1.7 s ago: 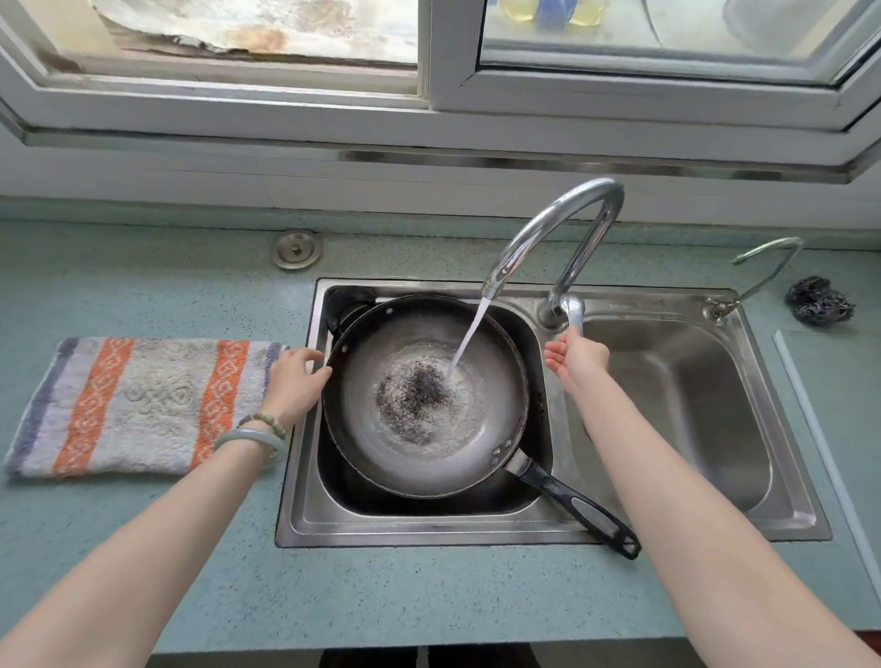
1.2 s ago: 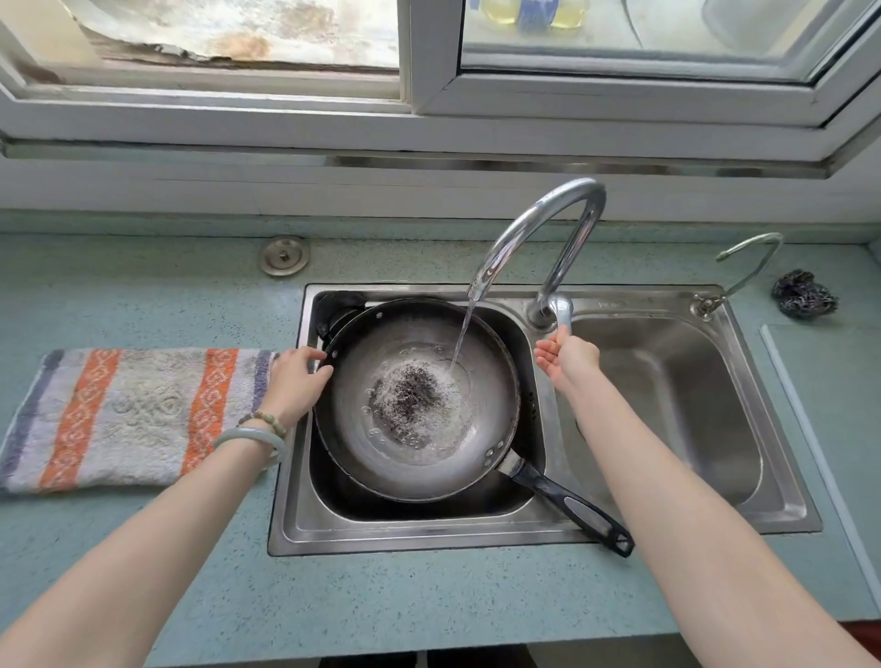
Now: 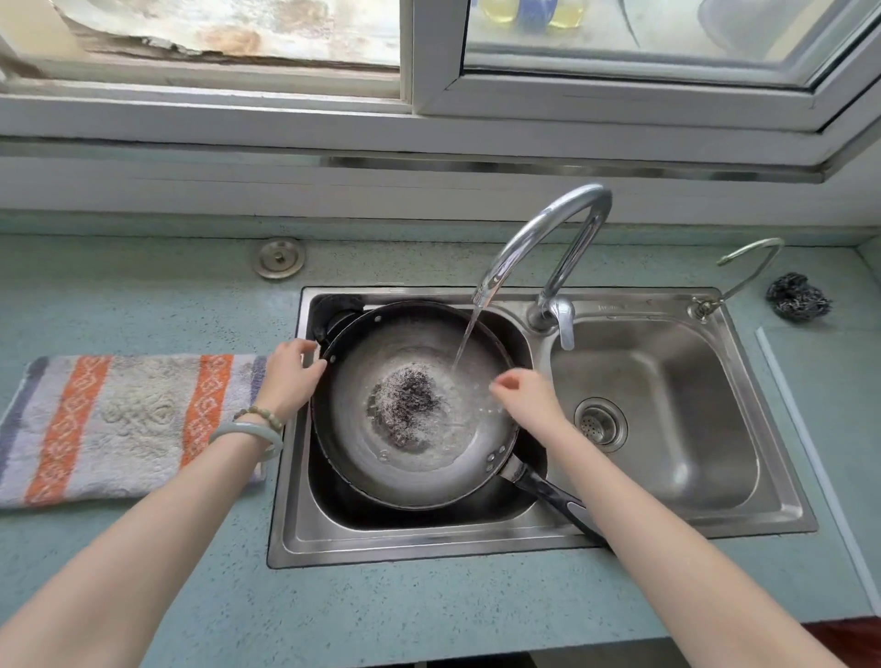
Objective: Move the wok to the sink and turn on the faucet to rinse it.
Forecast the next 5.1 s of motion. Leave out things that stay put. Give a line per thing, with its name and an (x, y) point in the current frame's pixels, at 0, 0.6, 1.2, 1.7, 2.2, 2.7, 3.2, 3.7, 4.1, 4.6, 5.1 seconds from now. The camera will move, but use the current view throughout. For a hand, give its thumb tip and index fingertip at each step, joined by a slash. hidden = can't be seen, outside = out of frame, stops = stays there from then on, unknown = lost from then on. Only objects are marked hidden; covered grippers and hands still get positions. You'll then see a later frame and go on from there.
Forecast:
left hand: (322, 361)/(315, 349) (342, 313)/(312, 306) (338, 317)/(319, 317) (323, 326)/(312, 328) (334, 323)/(312, 319) (337, 320)/(317, 320) (342, 320)/(321, 316) stops
right hand: (489, 385)/(491, 393) (530, 495)/(548, 480) (547, 488)/(568, 486) (566, 477)/(582, 460) (546, 492)/(567, 485) (480, 426)/(484, 399) (362, 416)/(367, 387) (484, 448)/(478, 446) (381, 434)/(378, 400) (496, 426)/(493, 426) (371, 473)/(364, 451)

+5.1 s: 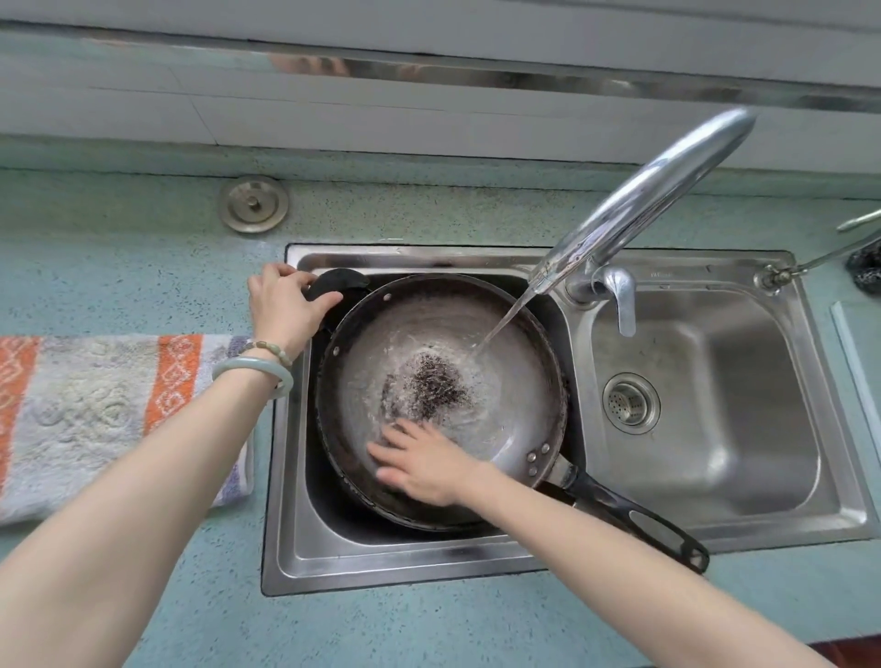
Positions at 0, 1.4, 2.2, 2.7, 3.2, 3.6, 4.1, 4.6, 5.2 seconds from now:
black wok with two handles: (442, 401) (459, 376) (461, 374) (464, 405) (488, 404) (484, 403) (437, 381) (446, 362) (468, 373)
left hand: (340, 287)/(311, 276) (315, 327)/(298, 309) (297, 328)/(303, 303) (305, 346)/(310, 308) (315, 318)/(335, 336) (308, 312)/(334, 334) (251, 311)/(268, 308) (261, 308)/(278, 288) (296, 323)/(320, 317)
right hand: (380, 472)/(370, 443) (605, 493)/(607, 466) (621, 469)/(624, 453) (651, 494)/(648, 471) (692, 486)/(681, 452) (689, 486)/(681, 453) (612, 453)/(600, 427) (607, 434)/(606, 420) (635, 442)/(632, 427)

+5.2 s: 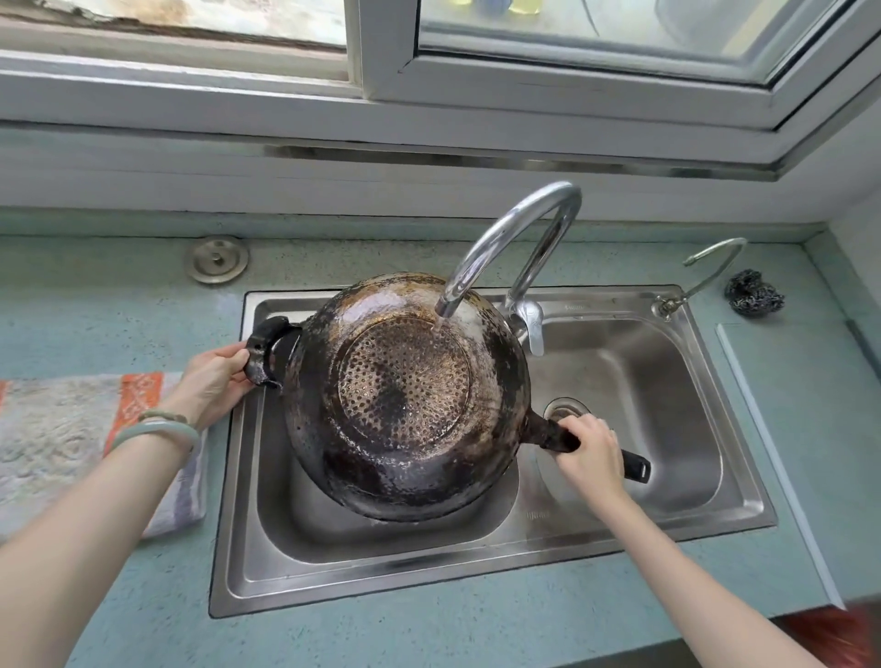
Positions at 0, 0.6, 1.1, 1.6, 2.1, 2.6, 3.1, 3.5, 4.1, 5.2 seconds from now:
black wok with two handles: (407, 397) (395, 411) (387, 418) (387, 420) (396, 400) (395, 420) (386, 425) stops
left hand: (252, 360)/(273, 351) (233, 356)/(244, 342) (221, 359)/(237, 331) (216, 362)/(234, 353) (215, 351)/(221, 376) (223, 356)/(231, 378) (248, 351)/(251, 339) (279, 323)/(268, 312) (286, 321)/(277, 316) (391, 394)/(374, 414)
right hand: (559, 452)/(555, 438) (539, 468)/(545, 459) (543, 469)/(545, 464) (545, 471)/(547, 467) (551, 478)/(549, 471) (539, 498)/(551, 508) (532, 511)/(538, 503) (507, 522)/(518, 528) (486, 522)/(501, 509) (450, 420)/(449, 416)

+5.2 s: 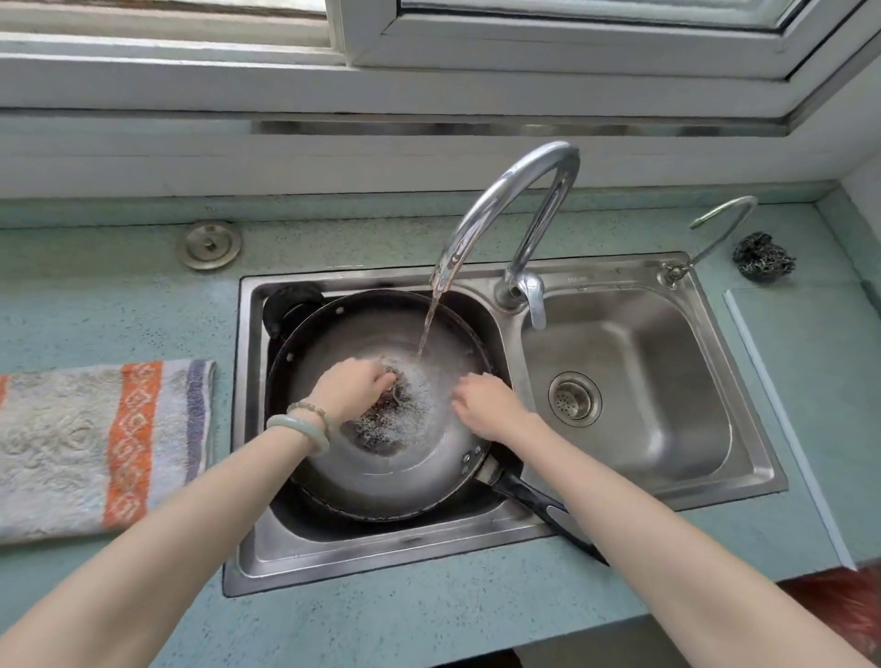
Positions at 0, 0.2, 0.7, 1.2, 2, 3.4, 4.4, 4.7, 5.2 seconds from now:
left hand: (392, 374)/(377, 395) (355, 457)/(346, 429) (325, 475)/(323, 442) (381, 510)/(382, 493) (330, 452)/(334, 400) (335, 334)/(333, 339) (286, 308)/(281, 294) (281, 310)/(283, 299) (277, 310)/(280, 300)
right hand: (454, 397)/(453, 394) (431, 462)/(446, 450) (476, 444)/(488, 439) (403, 472)/(403, 476) (446, 405)/(436, 394) (487, 412)/(492, 414) (553, 344)/(541, 358) (541, 327)/(538, 336) (520, 412)/(533, 425)

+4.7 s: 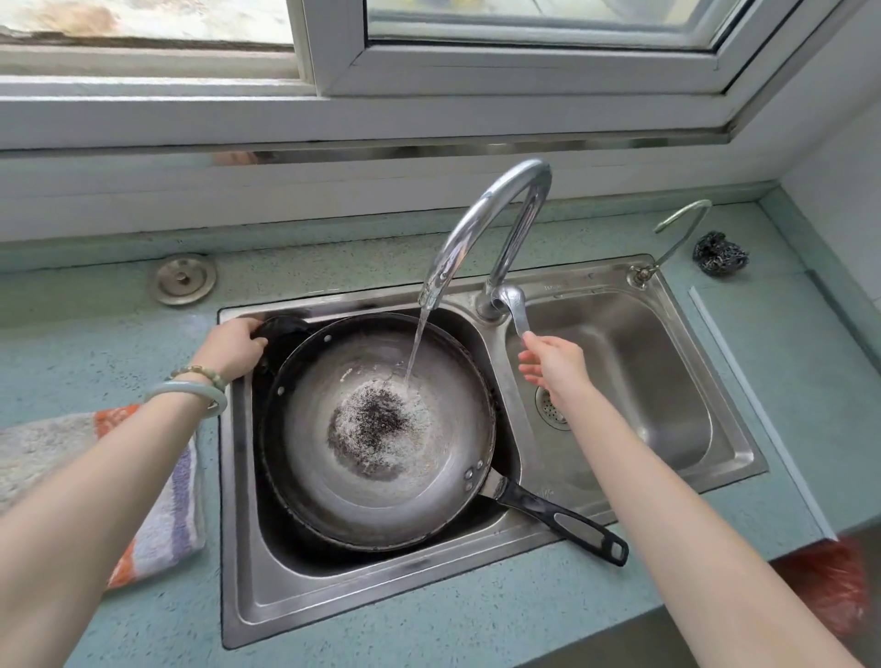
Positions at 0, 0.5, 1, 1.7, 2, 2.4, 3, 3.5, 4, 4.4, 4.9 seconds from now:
black wok with two handles: (379, 431) (379, 431) (380, 429) (391, 407) (390, 406) (392, 419) (402, 432) (396, 435) (402, 444) (397, 464) (406, 477)
left hand: (262, 340)/(263, 329) (258, 340)/(260, 330) (268, 344)/(262, 333) (232, 392)/(221, 374) (227, 413)/(208, 390) (211, 439)/(179, 420) (207, 457)/(167, 444) (194, 452)/(185, 436) (186, 450)/(184, 403) (181, 496)/(173, 452) (170, 510)/(158, 467)
right hand: (525, 336)/(522, 345) (513, 422)/(526, 433) (536, 522)/(550, 519) (555, 489)/(564, 490) (551, 486)/(567, 487) (569, 499)/(584, 498) (602, 513)/(617, 513) (601, 522)/(619, 520) (632, 538)/(646, 533) (630, 537)/(644, 532) (643, 540)/(659, 539)

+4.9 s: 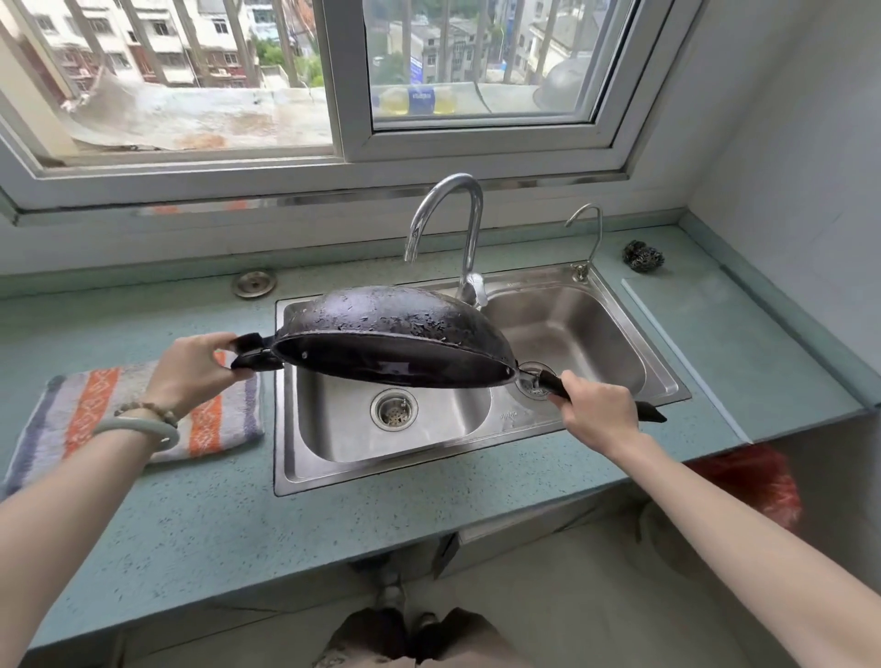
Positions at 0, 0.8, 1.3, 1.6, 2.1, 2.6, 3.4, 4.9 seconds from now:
black wok with two handles: (394, 339) (399, 357) (391, 340) (392, 339) (344, 343) (149, 335) (158, 326) (208, 269)
left hand: (255, 371)/(249, 349) (260, 399)/(254, 381) (246, 372)/(242, 354) (252, 360)/(248, 345) (200, 370)/(193, 357) outside outside (15, 316)/(20, 288)
right hand: (559, 397)/(569, 395) (572, 391)/(579, 386) (559, 411)/(565, 407) (559, 424)/(567, 416) (504, 396)/(521, 391) (346, 351)/(355, 343) (345, 341)/(358, 332) (404, 308)/(427, 311)

